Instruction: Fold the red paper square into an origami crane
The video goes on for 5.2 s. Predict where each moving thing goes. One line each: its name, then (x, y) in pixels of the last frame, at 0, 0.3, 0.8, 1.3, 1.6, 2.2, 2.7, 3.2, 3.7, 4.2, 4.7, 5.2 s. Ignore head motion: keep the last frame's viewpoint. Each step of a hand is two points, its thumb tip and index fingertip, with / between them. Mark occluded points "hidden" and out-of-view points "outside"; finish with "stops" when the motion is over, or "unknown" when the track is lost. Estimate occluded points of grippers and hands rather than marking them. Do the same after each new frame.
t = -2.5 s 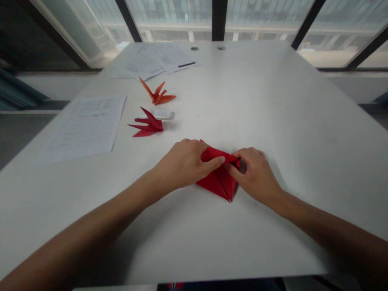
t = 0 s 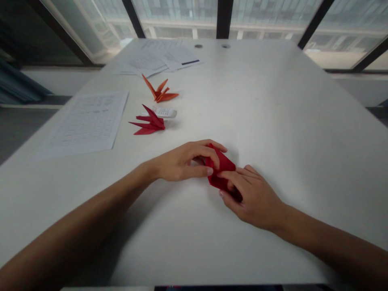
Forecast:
partly folded red origami paper: (221, 170) (221, 169) (222, 173) (219, 176) (218, 176) (217, 175) (217, 178) (217, 174) (227, 175) (229, 173) (229, 169) (228, 169)
left hand: (212, 172)/(219, 173) (198, 170)/(214, 175) (213, 168)/(217, 173) (205, 172)/(213, 177) (212, 170)/(214, 175) (218, 166)/(216, 168) (216, 170)/(204, 168) (207, 161)/(216, 151) (222, 175)/(228, 141) (217, 173)/(224, 162) (218, 164)/(225, 148) (221, 169)/(225, 159)
right hand: (224, 190)/(218, 181) (225, 191)/(216, 188) (231, 197)/(214, 185) (234, 202)/(220, 201) (233, 203)/(221, 202) (225, 188)/(217, 167) (229, 191)/(218, 167) (225, 191)/(214, 188) (234, 170)/(236, 172) (239, 172)/(234, 171) (238, 164)/(238, 149) (235, 167)/(229, 155)

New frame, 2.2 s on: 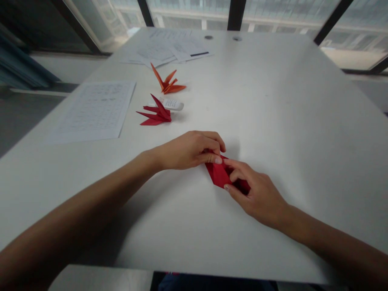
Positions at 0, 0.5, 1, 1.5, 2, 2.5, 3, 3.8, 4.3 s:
partly folded red origami paper: (221, 171) (222, 173) (221, 170) (232, 171) (233, 170) (234, 166) (232, 166) (231, 168) (236, 163)
left hand: (223, 161)/(221, 163) (221, 165)/(209, 162) (212, 156)/(222, 146) (226, 171)/(235, 136) (221, 169)/(229, 158) (222, 159)/(231, 144) (226, 165)/(229, 156) (223, 166)/(233, 140) (231, 159)/(228, 126)
right hand: (229, 184)/(222, 163) (232, 187)/(223, 163) (228, 187)/(218, 183) (239, 167)/(240, 169) (243, 169)/(239, 168) (243, 161)/(244, 146) (240, 164)/(235, 152) (243, 163)/(241, 156) (241, 158)/(239, 155)

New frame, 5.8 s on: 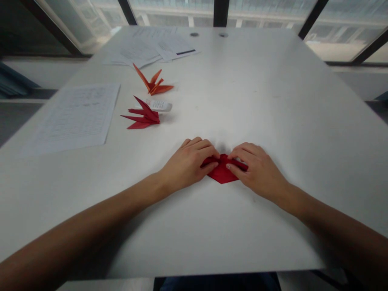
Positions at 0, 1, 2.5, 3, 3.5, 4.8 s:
left hand: (216, 163)/(218, 159) (218, 166)/(219, 166) (220, 182)/(215, 178) (220, 180)/(214, 175) (219, 175)/(214, 175) (210, 173)/(221, 169)
right hand: (230, 164)/(229, 162) (241, 164)/(236, 167) (229, 178)/(227, 179) (230, 171)/(231, 176) (230, 170)/(231, 174) (238, 172)/(224, 176)

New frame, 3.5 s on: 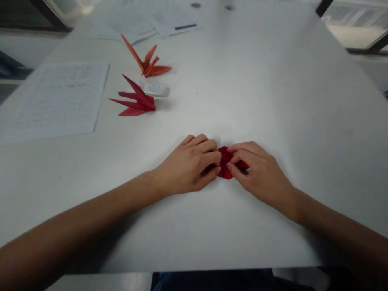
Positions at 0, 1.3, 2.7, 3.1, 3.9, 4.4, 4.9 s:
left hand: (219, 169)/(214, 169) (209, 166)/(222, 163) (212, 166)/(221, 164) (214, 168)/(221, 164) (218, 165)/(219, 152) (219, 169)/(217, 156) (215, 164)/(219, 154)
right hand: (232, 163)/(232, 168) (239, 166)/(224, 170) (238, 151)/(233, 154) (242, 157)/(226, 159) (230, 166)/(227, 167) (230, 164)/(231, 158) (234, 163)/(237, 165)

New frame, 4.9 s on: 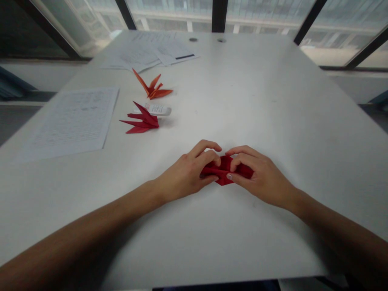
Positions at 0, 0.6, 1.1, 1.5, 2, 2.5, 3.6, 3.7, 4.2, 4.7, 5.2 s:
partly folded red origami paper: (224, 170) (224, 169) (221, 169) (221, 168) (221, 168) (220, 169) (224, 170) (223, 170) (223, 175) (222, 177) (223, 178)
left hand: (215, 175)/(217, 166) (211, 167)/(216, 169) (218, 183)/(211, 180) (216, 178)/(210, 179) (215, 176)/(209, 177) (215, 177)/(212, 171) (221, 182)/(219, 159) (220, 182)/(219, 157) (221, 178)/(219, 164) (217, 175)/(217, 171) (217, 175)/(217, 172)
right hand: (232, 174)/(234, 175) (235, 173)/(230, 179) (228, 180)/(228, 182) (228, 172)/(229, 176) (228, 172)/(230, 176) (228, 172)/(223, 170) (232, 170)/(231, 166) (230, 170)/(228, 162) (229, 175)/(224, 172) (229, 175)/(226, 175) (233, 175)/(230, 181)

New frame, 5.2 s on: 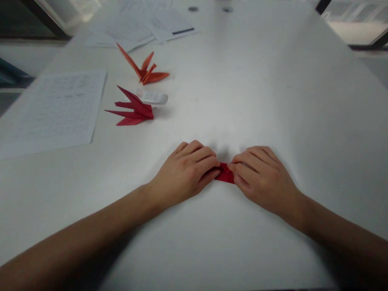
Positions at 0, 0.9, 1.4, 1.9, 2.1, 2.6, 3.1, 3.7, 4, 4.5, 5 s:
partly folded red origami paper: (225, 173) (226, 172) (227, 171) (227, 171) (227, 172) (224, 166) (224, 166) (221, 164) (219, 163) (216, 163) (215, 164)
left hand: (219, 171)/(219, 167) (216, 171)/(220, 165) (218, 175)/(225, 165) (217, 177)/(225, 165) (218, 176)/(224, 165) (219, 172)/(221, 165) (217, 171)/(221, 163) (215, 171)/(220, 164) (205, 171)/(206, 160) (203, 165)/(212, 155) (203, 166)/(205, 153)
right hand: (236, 170)/(233, 176) (236, 170)/(234, 173) (234, 169)/(232, 170) (235, 170)/(230, 168) (236, 169)/(231, 170) (229, 183)/(222, 171) (232, 179)/(230, 169) (223, 187)/(220, 166) (223, 186)/(219, 168) (224, 180)/(219, 167) (229, 169)/(225, 168)

